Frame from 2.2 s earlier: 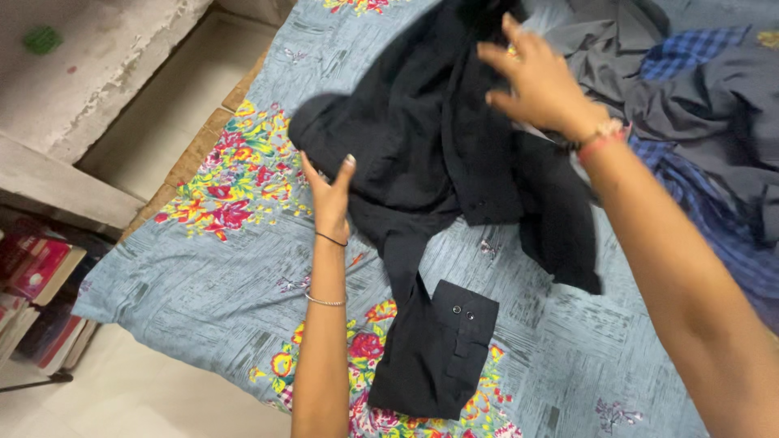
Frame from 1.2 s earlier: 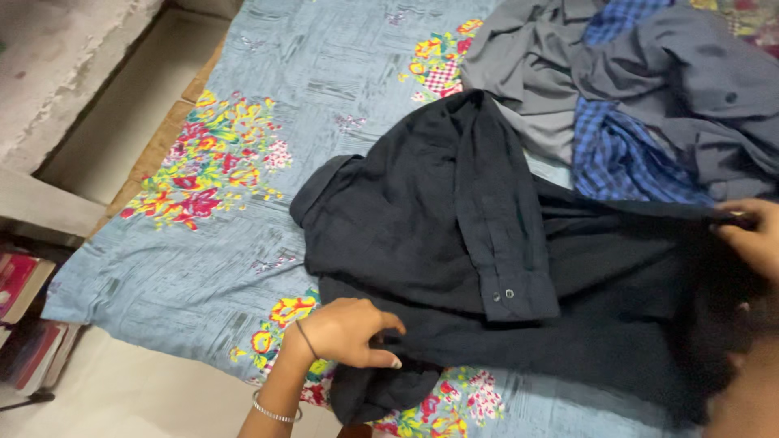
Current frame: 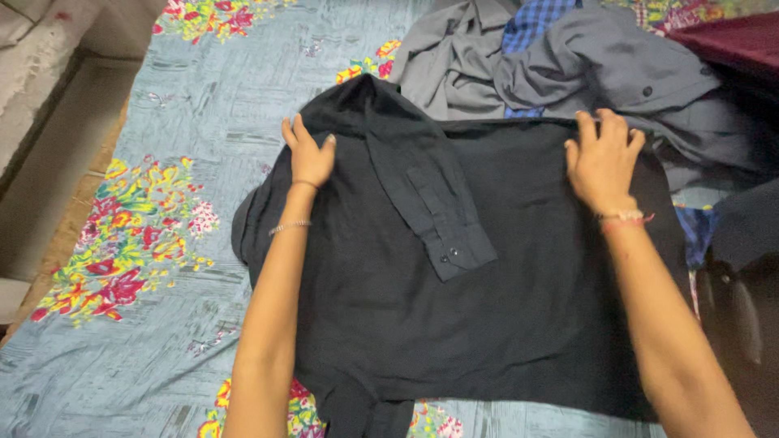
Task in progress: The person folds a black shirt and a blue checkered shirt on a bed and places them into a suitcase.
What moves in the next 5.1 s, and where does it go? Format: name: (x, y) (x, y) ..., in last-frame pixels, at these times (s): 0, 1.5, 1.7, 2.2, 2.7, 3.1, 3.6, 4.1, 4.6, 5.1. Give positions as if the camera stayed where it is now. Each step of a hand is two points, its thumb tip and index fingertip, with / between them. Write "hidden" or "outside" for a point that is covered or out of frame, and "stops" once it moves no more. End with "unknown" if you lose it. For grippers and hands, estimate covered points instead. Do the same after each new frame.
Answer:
black shirt: (469, 249) (463, 286) (454, 292) (441, 270) (440, 243) (450, 242) (467, 253) (466, 227) (469, 241) (468, 255)
left hand: (332, 135)/(295, 112) (258, 348)/(257, 321) (255, 339)/(272, 324) (275, 299)/(265, 285) (254, 262)/(252, 280) (252, 268)/(247, 279) (378, 301)/(392, 291) (403, 246)/(409, 236) (289, 331)/(309, 288) (257, 318)/(284, 286)
right hand: (566, 144)/(581, 116) outside outside/(321, 437) (388, 243)/(377, 224) (375, 213)/(370, 189) (447, 291)/(445, 275) (549, 331)/(556, 317) (670, 286)/(679, 276) (633, 357)/(621, 316) (689, 386)/(669, 343)

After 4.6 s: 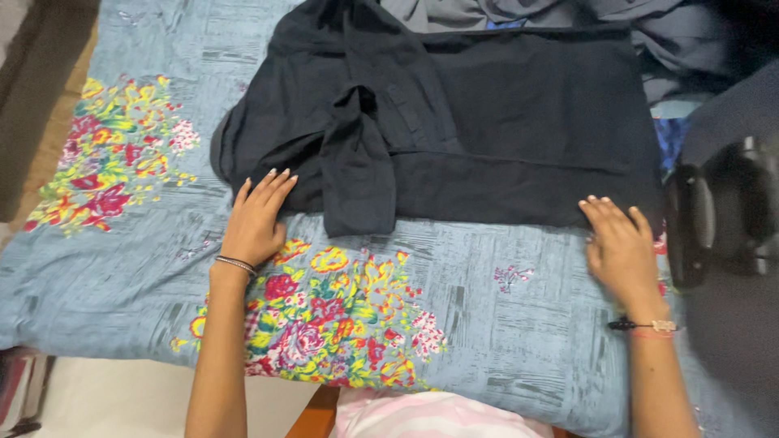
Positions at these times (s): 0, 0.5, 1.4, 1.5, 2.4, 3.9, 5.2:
black shirt: (444, 128) (444, 144) (442, 148) (444, 151) (436, 154) (434, 154) (419, 155)
left hand: (278, 216)/(294, 174) (249, 208)/(273, 177) (394, 254)/(398, 224) (385, 256)/(372, 218) (310, 184)/(323, 179) (302, 210)/(248, 200) (327, 145)/(317, 117)
right hand: (594, 239)/(585, 202) (641, 262)/(627, 226) (656, 284)/(663, 284) (648, 284)/(653, 286) (507, 279)/(504, 248) (638, 226)/(654, 211) (422, 88)/(428, 81)

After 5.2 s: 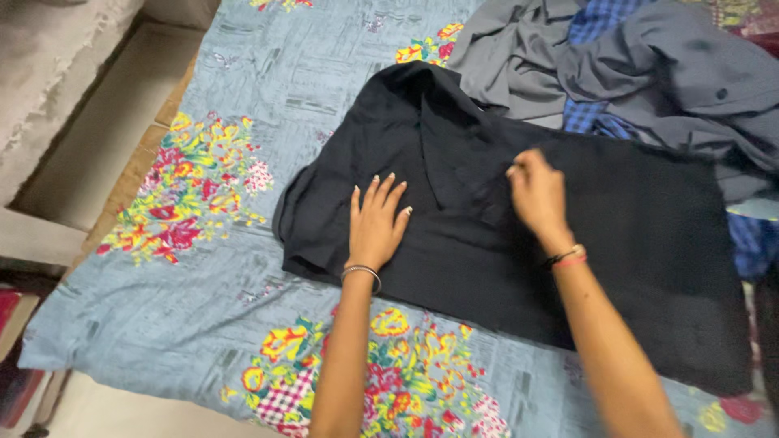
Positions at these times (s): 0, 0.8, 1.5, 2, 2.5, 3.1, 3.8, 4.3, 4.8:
black shirt: (499, 231) (494, 229) (483, 236) (494, 246) (506, 250) (525, 269) (518, 265) (519, 259) (524, 257)
left hand: (408, 211)/(402, 183) (388, 184)/(375, 162) (369, 185)/(326, 144) (345, 195)/(341, 154) (395, 198)/(391, 188) (426, 236)/(420, 228) (360, 145)/(346, 157) (334, 141)/(317, 132) (374, 176)/(380, 175)
right hand: (512, 168)/(518, 162) (410, 280)/(422, 232) (379, 248)/(375, 244) (361, 270)/(355, 260) (503, 229)/(503, 210) (689, 244)/(679, 240) (711, 215)/(723, 230) (714, 228)/(720, 228) (649, 240)/(663, 230)

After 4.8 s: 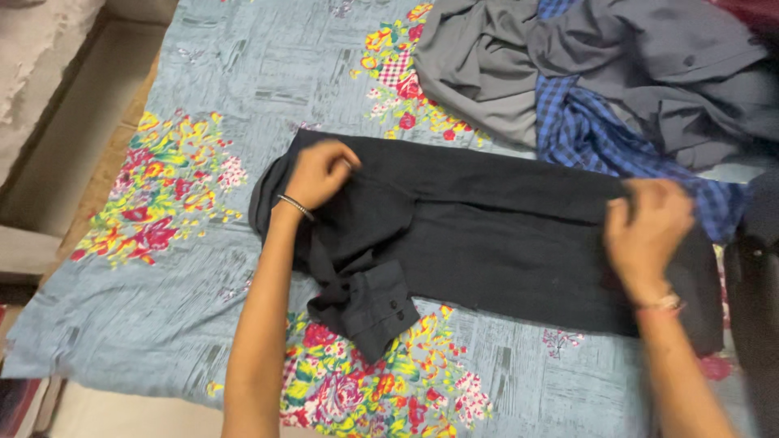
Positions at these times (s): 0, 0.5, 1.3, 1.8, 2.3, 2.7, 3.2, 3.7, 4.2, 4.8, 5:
black shirt: (487, 231) (494, 245) (492, 239) (499, 250) (500, 248) (492, 249) (492, 249) (492, 249) (506, 253) (487, 246) (477, 243)
left hand: (342, 161)/(348, 159) (363, 189)/(365, 191) (365, 158)/(361, 147) (450, 222)/(456, 169) (412, 228)/(439, 197) (453, 211)/(430, 172) (387, 195)/(356, 167) (484, 258)/(487, 221) (609, 268)/(596, 238) (712, 224)/(645, 206) (651, 241)/(642, 198)
right hand: (617, 206)/(630, 195) (382, 333)/(367, 317) (619, 195)/(642, 195) (734, 207)/(715, 196) (695, 243)/(683, 233) (585, 233)/(610, 194) (637, 232)/(662, 200) (630, 280)/(665, 243) (675, 305)/(739, 305) (662, 313)/(674, 295) (629, 316)/(626, 293)

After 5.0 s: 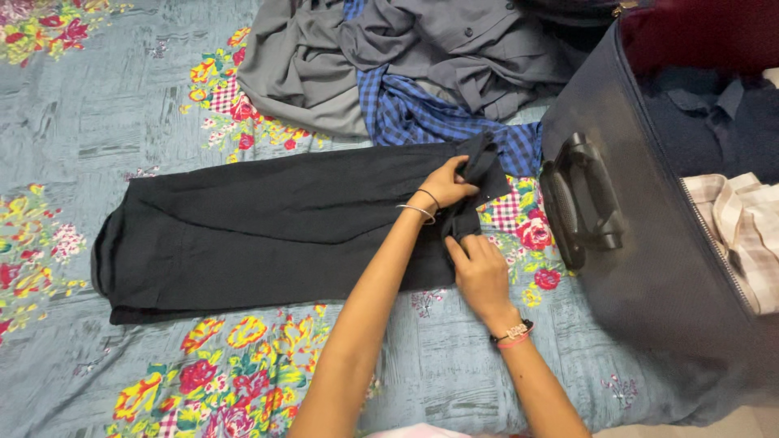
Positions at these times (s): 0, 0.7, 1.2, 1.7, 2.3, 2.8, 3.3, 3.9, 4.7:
black shirt: (307, 229) (253, 243) (232, 242) (232, 234) (224, 241) (217, 237) (215, 237) (219, 236) (224, 230)
left hand: (476, 189)/(464, 156) (320, 178)/(329, 157) (189, 189)/(203, 180) (116, 207)/(109, 189) (158, 265)/(116, 246) (149, 266)/(127, 263) (126, 253)/(114, 251) (118, 244)/(110, 242) (83, 234)/(77, 225)
right hand: (458, 255)/(448, 236) (307, 276)/(299, 254) (173, 299)/(149, 277) (114, 309)/(89, 292) (167, 189)/(161, 162) (154, 198)/(133, 201) (143, 224)/(119, 218) (145, 224)/(132, 219) (134, 151)/(137, 147)

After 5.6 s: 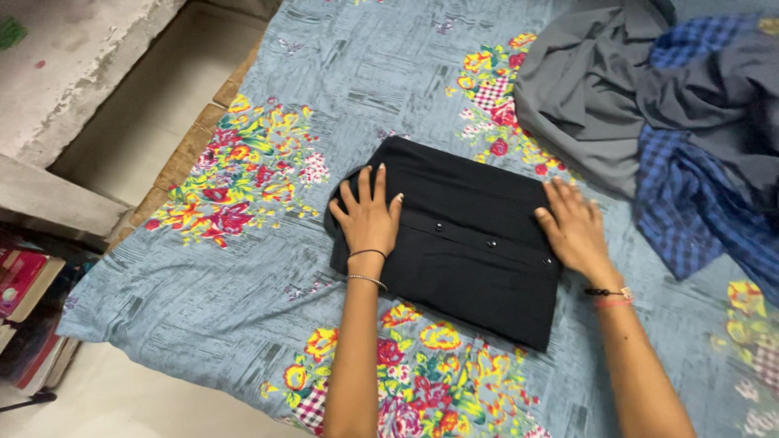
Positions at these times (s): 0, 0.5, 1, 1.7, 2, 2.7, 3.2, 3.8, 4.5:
black shirt: (453, 237) (449, 244) (498, 269) (641, 320) (627, 302) (622, 306) (628, 316) (600, 301) (592, 295)
left hand: (399, 197)/(380, 165) (477, 231)/(477, 205) (513, 238)/(514, 211) (631, 271)/(658, 261) (580, 269)/(602, 268) (542, 359)/(551, 313) (597, 331)/(606, 300) (566, 269)/(540, 250) (543, 258)/(523, 261)
right hand: (536, 214)/(550, 182) (552, 286)/(576, 268) (591, 283)/(593, 258) (706, 325)/(733, 282) (597, 302)/(623, 266) (568, 407)/(580, 359) (639, 353)/(666, 324) (640, 284)/(648, 255) (647, 313)/(675, 297)

